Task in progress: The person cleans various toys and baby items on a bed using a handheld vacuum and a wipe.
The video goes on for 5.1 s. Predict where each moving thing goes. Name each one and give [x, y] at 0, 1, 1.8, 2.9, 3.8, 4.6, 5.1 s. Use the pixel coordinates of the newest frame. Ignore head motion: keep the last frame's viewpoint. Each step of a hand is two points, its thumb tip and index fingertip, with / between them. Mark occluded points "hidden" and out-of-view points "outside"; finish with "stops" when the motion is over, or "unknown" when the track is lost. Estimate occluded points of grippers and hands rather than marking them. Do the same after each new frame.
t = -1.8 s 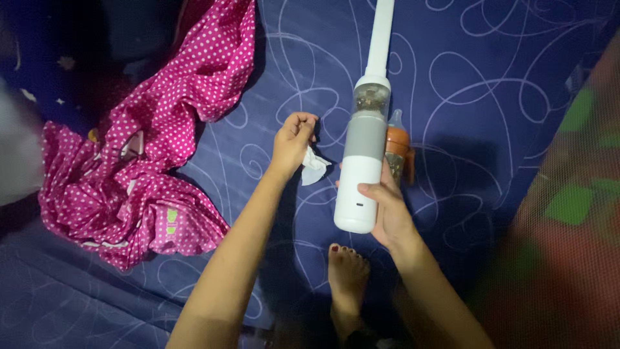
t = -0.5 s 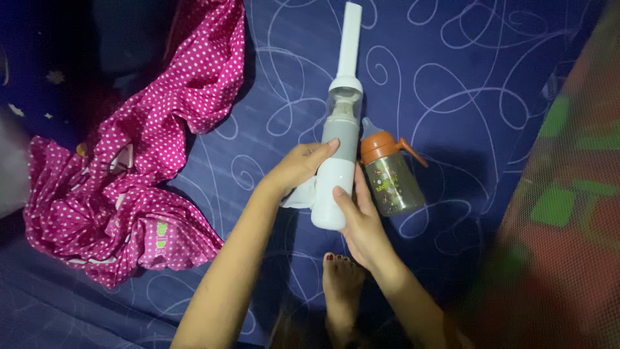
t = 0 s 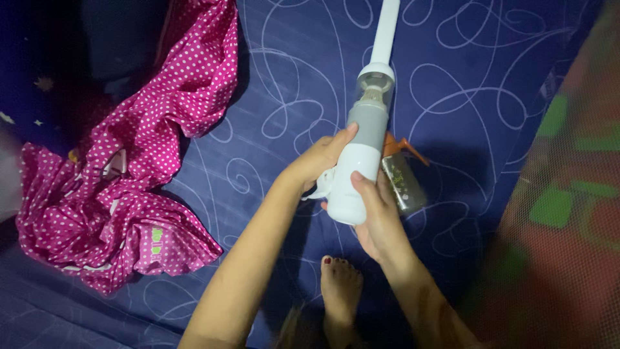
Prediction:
white handheld vacuum: [368, 124] [414, 34] [317, 173] [269, 214] [318, 207] [364, 224] [292, 218]
white wipe: [324, 184] [236, 145] [125, 166] [120, 217] [206, 216] [223, 212] hidden
pink polka-dot garment: [126, 174] [126, 174] [120, 198] [117, 223] [103, 213] [103, 213] [118, 209]
left hand: [355, 123]/[370, 145] [283, 126]/[269, 87] [113, 116]/[105, 105] [108, 174]/[96, 163] [212, 171]/[209, 168] [220, 165]/[200, 137] [88, 153]/[98, 129]
right hand: [357, 174]/[351, 154] [414, 84]/[400, 75] [345, 228]/[340, 196] [305, 261]/[299, 219] [359, 254]/[352, 218] [405, 284]/[397, 242] [334, 265]/[327, 225]

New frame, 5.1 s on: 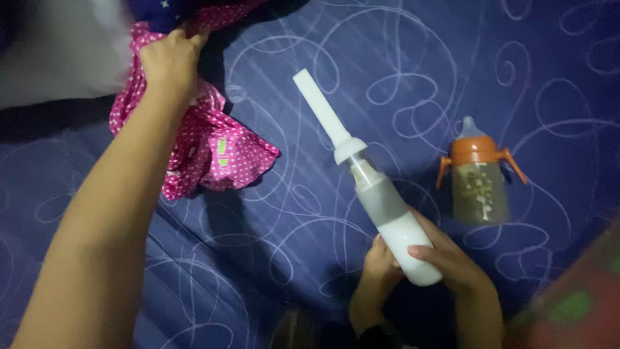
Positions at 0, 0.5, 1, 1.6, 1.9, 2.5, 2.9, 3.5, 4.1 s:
white handheld vacuum: [373, 190] [303, 126] [275, 129] [258, 151] [263, 199] [333, 185] [373, 146] [374, 154] [357, 182]
white wipe: hidden hidden hidden [192, 146] [222, 175] [234, 189] [232, 187] [234, 185] [237, 182]
pink polka-dot garment: [199, 126] [196, 122] [194, 119] [196, 124] [199, 134] [232, 136] [231, 132] [231, 130] [233, 135]
right hand: [414, 247]/[401, 208] [332, 175]/[326, 153] [308, 169]/[301, 151] [285, 204]/[282, 183] [277, 259]/[277, 231] [330, 254]/[328, 224] [351, 213]/[344, 192] [349, 213]/[343, 194] [325, 242]/[319, 225]

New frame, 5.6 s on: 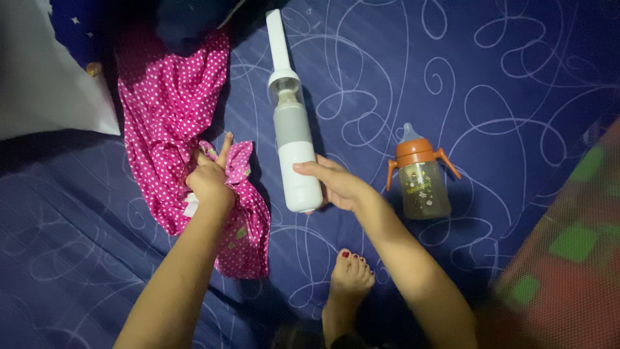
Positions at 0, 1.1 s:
white handheld vacuum: [291, 116] [262, 98]
right hand: [298, 166]/[290, 161] [271, 145]/[269, 140]

